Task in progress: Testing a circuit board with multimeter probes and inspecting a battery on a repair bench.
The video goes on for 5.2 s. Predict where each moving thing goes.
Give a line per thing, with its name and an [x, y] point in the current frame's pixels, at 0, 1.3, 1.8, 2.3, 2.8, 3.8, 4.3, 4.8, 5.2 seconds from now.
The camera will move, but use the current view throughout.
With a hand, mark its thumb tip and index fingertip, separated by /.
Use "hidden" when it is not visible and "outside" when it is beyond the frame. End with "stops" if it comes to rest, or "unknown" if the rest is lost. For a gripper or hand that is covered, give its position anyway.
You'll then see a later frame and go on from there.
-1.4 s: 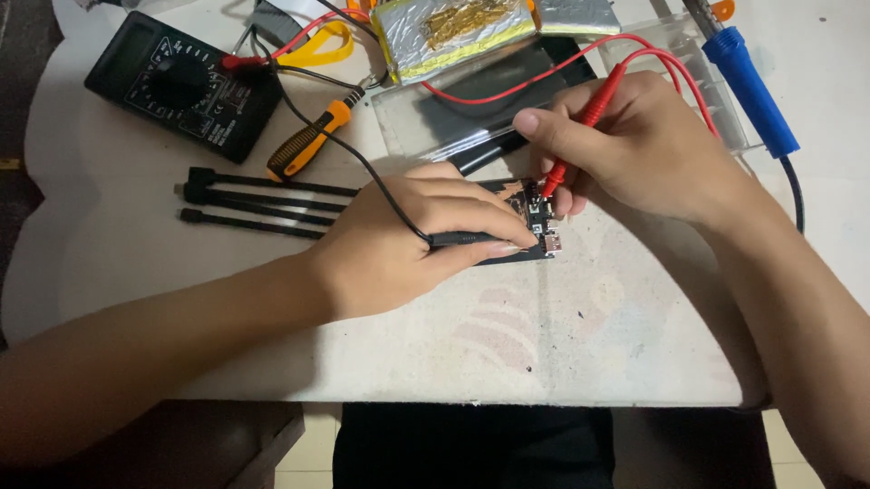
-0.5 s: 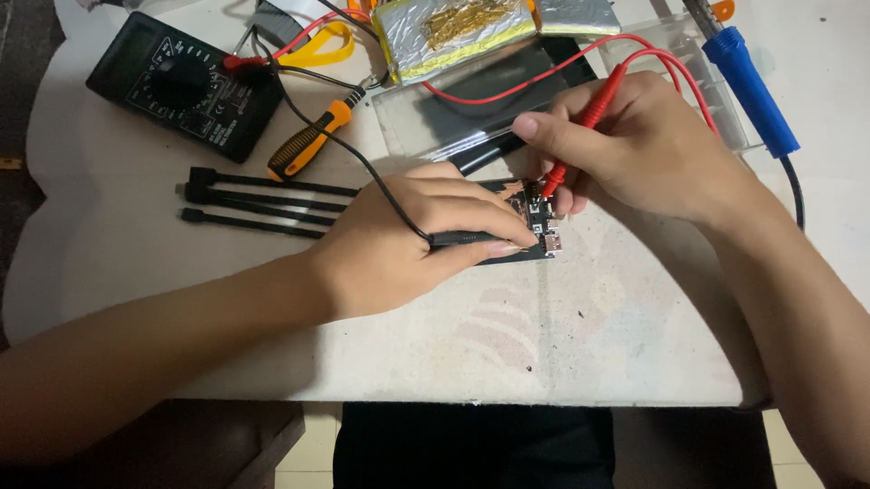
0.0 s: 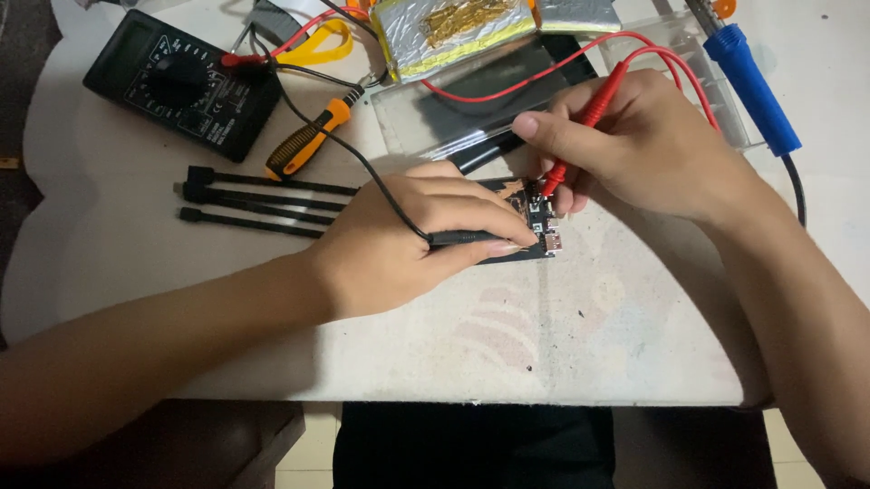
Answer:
black circuit board with attached cables: [500, 221] [500, 221] [493, 226] [487, 214] [474, 233] [505, 197] [501, 212] [505, 214] [496, 219]
red multimeter probe: [582, 129] [583, 129] [583, 128] [598, 112] [594, 138] [634, 103] [619, 119] [665, 72] [619, 123]
black multimeter probe: [476, 238] [477, 237] [469, 225] [453, 211] [411, 148] [430, 152] [434, 155] [443, 179] [425, 163]
left hand: [512, 250]/[532, 235] [511, 250]/[532, 235] [501, 276]/[522, 185] [507, 246]/[509, 178] [488, 201]/[477, 133] [483, 243]/[481, 131] [477, 240]/[471, 142] [488, 222]/[488, 148] [457, 162]/[485, 137]
right hand: [516, 126]/[544, 181] [513, 128]/[537, 183] [519, 117]/[552, 179] [580, 52]/[538, 145] [527, 141]/[511, 184] [545, 145]/[553, 155] [539, 158]/[545, 177] [583, 48]/[561, 100] outside/[557, 140]

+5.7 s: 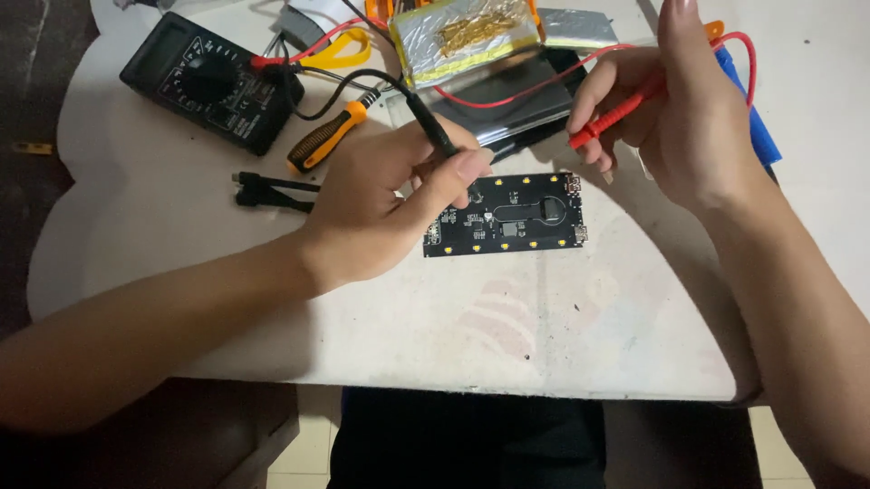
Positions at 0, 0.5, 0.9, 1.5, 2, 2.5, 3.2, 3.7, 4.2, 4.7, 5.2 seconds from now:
red multimeter probe: [623, 109] [619, 99] [620, 95] [629, 92] [625, 97] [628, 88] [577, 154] [588, 159] [558, 147] stops
black multimeter probe: [438, 134] [438, 143] [439, 144] [442, 152] [443, 151] [442, 151] [454, 163] [447, 161] [446, 157] stops
left hand: [471, 158]/[476, 171] [477, 169]/[477, 177] [477, 171]/[470, 186] [479, 174]/[475, 181] [481, 176]/[476, 174] [478, 176]/[475, 173] [493, 187]/[488, 189] [485, 176]/[476, 172] [484, 173]/[470, 180] [481, 177]/[472, 167] [485, 173]/[474, 178]
right hand: [671, 1]/[574, 132] outside/[571, 119] outside/[581, 107] outside/[590, 99] outside/[591, 105] outside/[590, 97] [520, 140]/[526, 164] [630, 25]/[538, 159] [536, 97]/[521, 159] [522, 113]/[517, 168] [523, 110]/[515, 166]

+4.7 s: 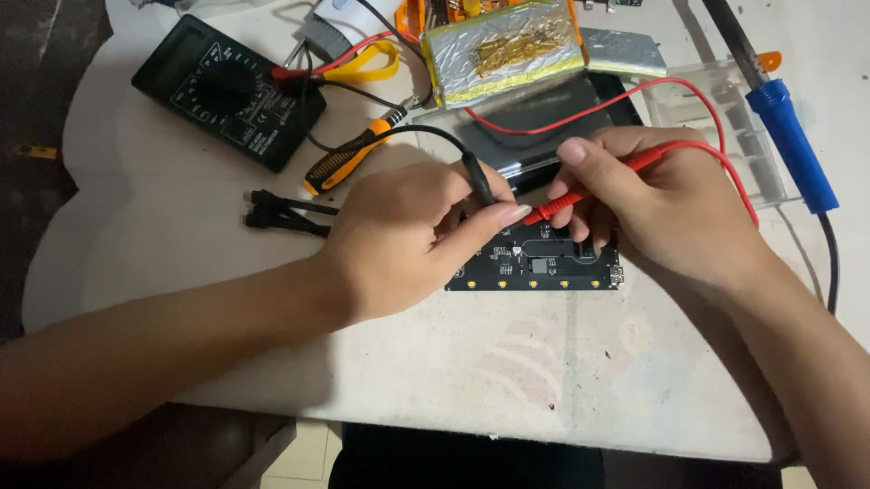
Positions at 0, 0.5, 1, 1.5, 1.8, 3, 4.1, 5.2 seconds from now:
right hand: [564, 143]/[552, 199] [565, 139]/[550, 197] [563, 140]/[549, 199] [557, 146]/[549, 203] [553, 154]/[550, 208] [546, 168]/[559, 225] stops

